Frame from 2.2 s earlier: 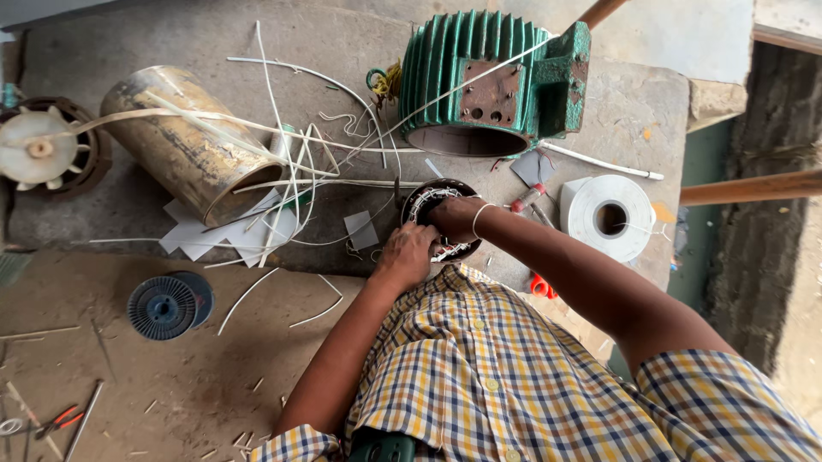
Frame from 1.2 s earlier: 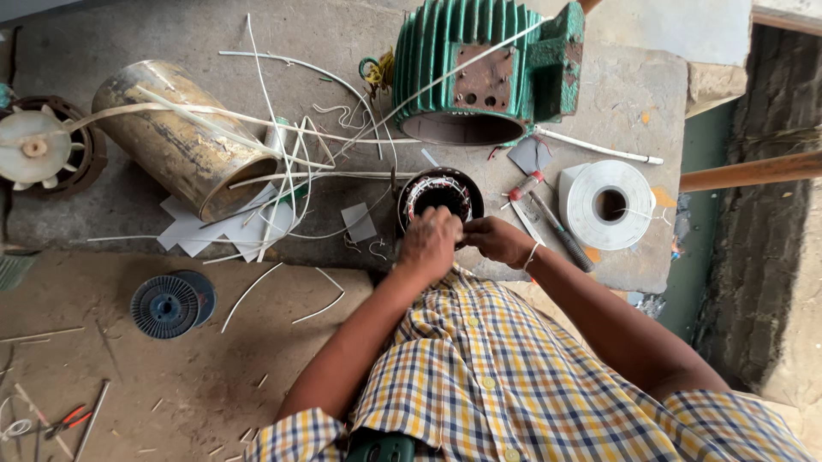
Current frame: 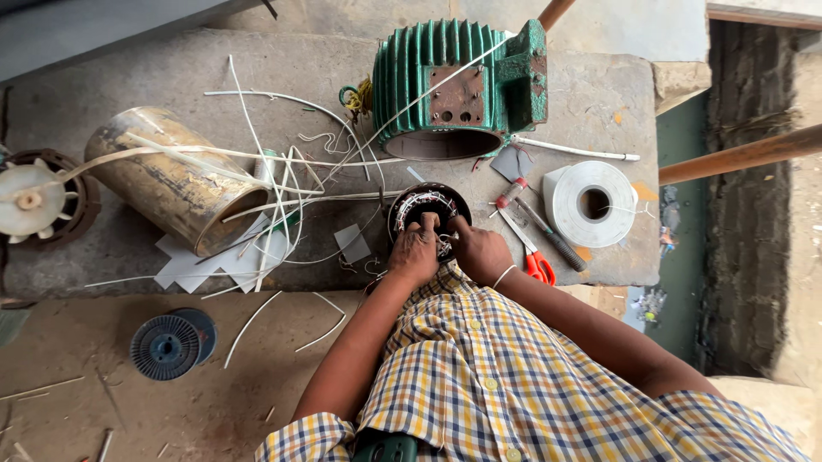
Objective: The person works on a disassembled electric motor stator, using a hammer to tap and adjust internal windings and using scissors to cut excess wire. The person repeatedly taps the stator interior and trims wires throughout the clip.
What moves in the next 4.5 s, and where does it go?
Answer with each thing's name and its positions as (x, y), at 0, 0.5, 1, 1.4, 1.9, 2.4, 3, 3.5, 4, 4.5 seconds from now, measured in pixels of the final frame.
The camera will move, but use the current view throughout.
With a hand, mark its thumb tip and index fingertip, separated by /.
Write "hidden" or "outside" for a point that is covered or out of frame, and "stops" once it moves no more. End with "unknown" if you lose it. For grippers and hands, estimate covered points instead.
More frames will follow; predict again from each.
left hand: (428, 247)/(434, 221) (427, 235)/(436, 218) (439, 240)/(452, 218) (417, 228)/(427, 213) (441, 265)/(436, 244) (437, 254)/(437, 243) (413, 243)/(417, 242) (426, 236)/(422, 238) (426, 228)/(420, 230) (421, 251)/(422, 251)
right hand: (453, 242)/(454, 230) (451, 243)/(449, 242) (444, 249)/(442, 252) (447, 247)/(448, 245) (447, 249)/(447, 247) (446, 251)/(445, 247) (449, 254)/(441, 249) (455, 254)/(434, 262) (459, 263)/(434, 269) (460, 264)/(439, 264)

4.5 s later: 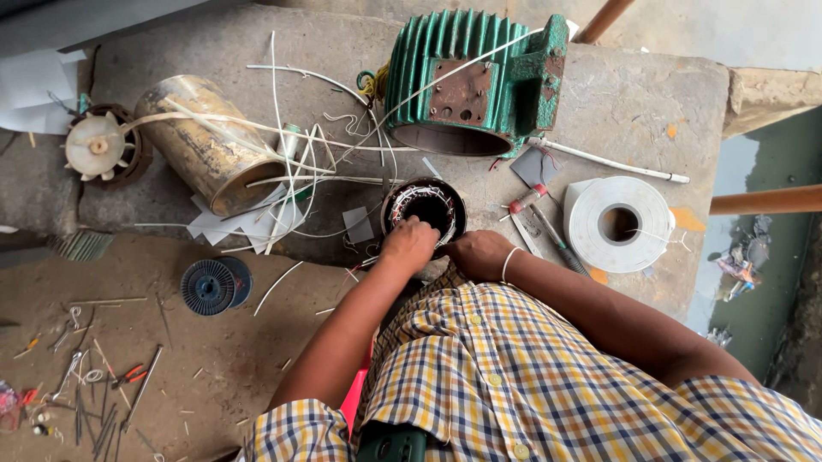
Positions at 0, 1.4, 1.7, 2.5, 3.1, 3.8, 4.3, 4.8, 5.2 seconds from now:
round motor stator with windings: (424, 217) (431, 213) (434, 217) (427, 224) (428, 220) (427, 219) (431, 217) (426, 205) (422, 194)
left hand: (424, 240)/(427, 240) (435, 232)/(427, 219) (425, 235)/(422, 235) (442, 250)/(440, 244) (438, 270)/(432, 274) (436, 272)/(434, 268) (446, 234)/(446, 229) (443, 220)/(446, 206) (431, 225)/(438, 212)
right hand: (457, 258)/(437, 255) (472, 243)/(436, 256) (472, 246)/(441, 256) (450, 238)/(452, 234) (438, 228)/(441, 228) (426, 238)/(434, 227) (450, 241)/(447, 243) (446, 240)/(445, 236) (444, 225)/(439, 225)

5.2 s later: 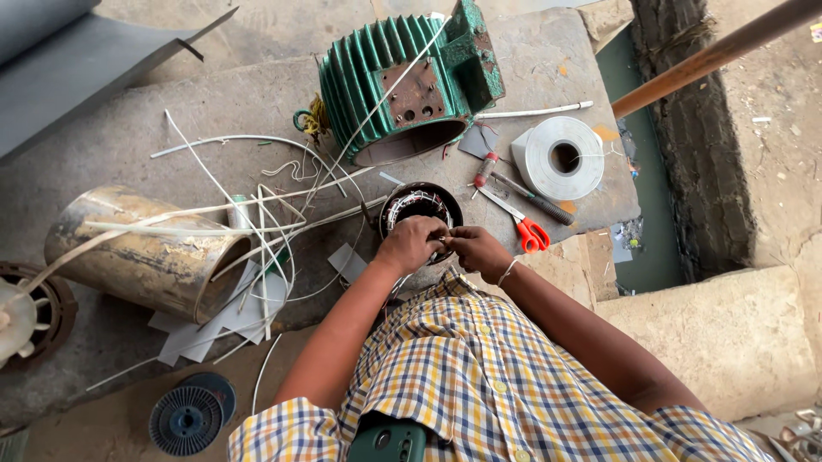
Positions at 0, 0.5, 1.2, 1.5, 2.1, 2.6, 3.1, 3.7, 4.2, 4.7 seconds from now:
orange-handled scissors: (519, 219) (519, 219) (519, 219) (519, 219) (513, 219) (523, 220) (534, 307) (486, 290) (480, 275) (469, 259)
left hand: (442, 246)/(442, 231) (423, 230)/(417, 227) (442, 229)/(437, 229) (434, 253)/(431, 245) (315, 256)/(303, 249) (452, 249)/(444, 232) (447, 245)/(443, 243) (438, 242)/(435, 242) (442, 247)/(439, 245) (446, 246)/(441, 246)
right hand: (448, 240)/(442, 243) (460, 260)/(444, 248) (455, 287)/(430, 277) (481, 298)/(442, 286) (526, 250)/(526, 238) (540, 241)/(536, 228) (575, 322)/(549, 327) (519, 296)/(496, 322) (504, 272)/(484, 310) (493, 252)/(477, 299)

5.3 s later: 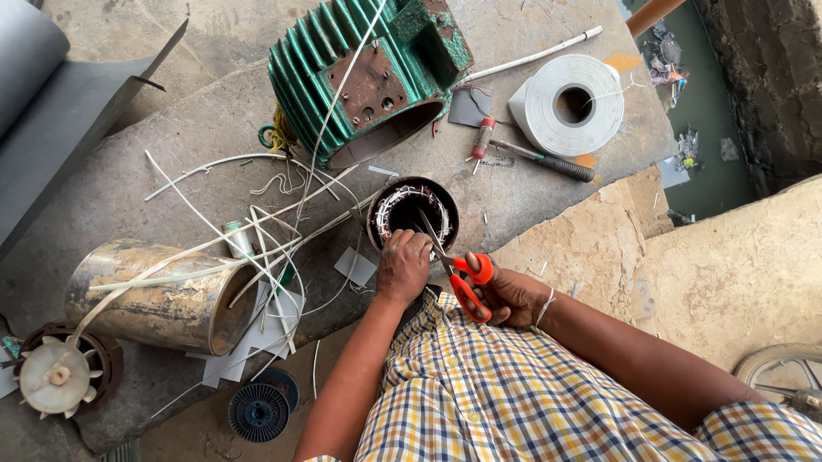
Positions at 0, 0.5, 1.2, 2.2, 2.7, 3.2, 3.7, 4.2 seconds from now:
orange-handled scissors: (448, 262) (447, 262) (447, 264) (519, 222) (521, 201) stops
red-tipped mallet hammer: (524, 153) (524, 153) (524, 153) (524, 153) (526, 167) (538, 148) (437, 219) (440, 220)
round motor stator with windings: (412, 219) (412, 219) (411, 220) (465, 253) (486, 232) (430, 238) (387, 245) (392, 238)
short piece of white binding string: hidden hidden hidden (527, 93) (489, 85) (489, 85) hidden hidden
left hand: (429, 244)/(426, 245) (428, 242)/(425, 245) (427, 243)/(425, 244) (563, 92)/(557, 87) (443, 202)/(443, 181) (395, 282)/(386, 275) (387, 219)/(375, 212) (394, 213)/(392, 207)
right hand: (475, 250)/(470, 301) (472, 250)/(468, 300) (468, 258)/(460, 293) (535, 236)/(531, 227) (540, 186)/(532, 173) (552, 150)/(560, 149) (482, 219)/(458, 205) (482, 219)/(461, 213)

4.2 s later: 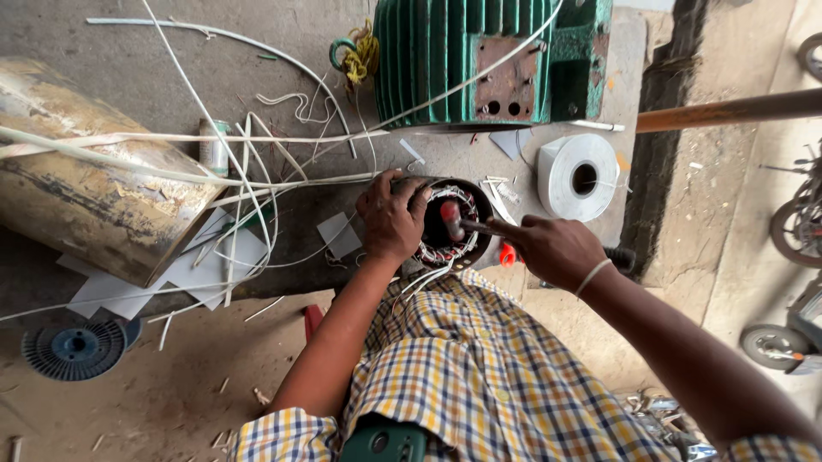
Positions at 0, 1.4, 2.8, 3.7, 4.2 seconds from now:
right hand: (512, 242)/(490, 225) (498, 256)/(489, 230) (512, 242)/(490, 215) (505, 230)/(473, 211) (507, 224)/(475, 209)

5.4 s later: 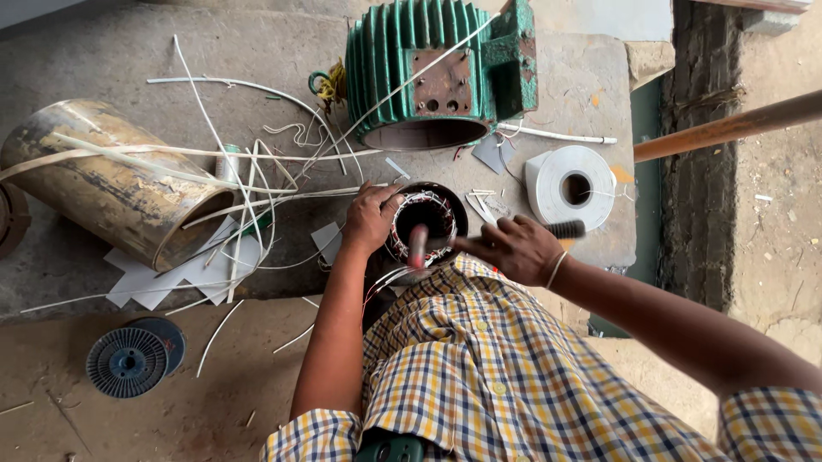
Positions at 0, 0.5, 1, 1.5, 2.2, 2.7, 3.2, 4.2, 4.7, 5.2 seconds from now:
red-tipped mallet hammer: (475, 241) (479, 219) (475, 212) (476, 213) (457, 193) (462, 163) (371, 180) (434, 206) (418, 204) (411, 204)
left hand: (400, 197)/(397, 186) (397, 207)/(394, 183) (394, 210)/(394, 185) (394, 211)/(394, 186) (390, 213)/(394, 185) (347, 223)/(346, 217) (391, 201)/(380, 181) (434, 201)/(453, 217) (416, 212)/(434, 216) (413, 213)/(429, 211)
right hand: (477, 257)/(450, 238) (492, 216)/(453, 220) (487, 216)/(453, 213) (486, 213)/(452, 219) (473, 184)/(440, 202) (479, 190)/(466, 167) (518, 230)/(526, 192) (435, 429)/(448, 427) stops

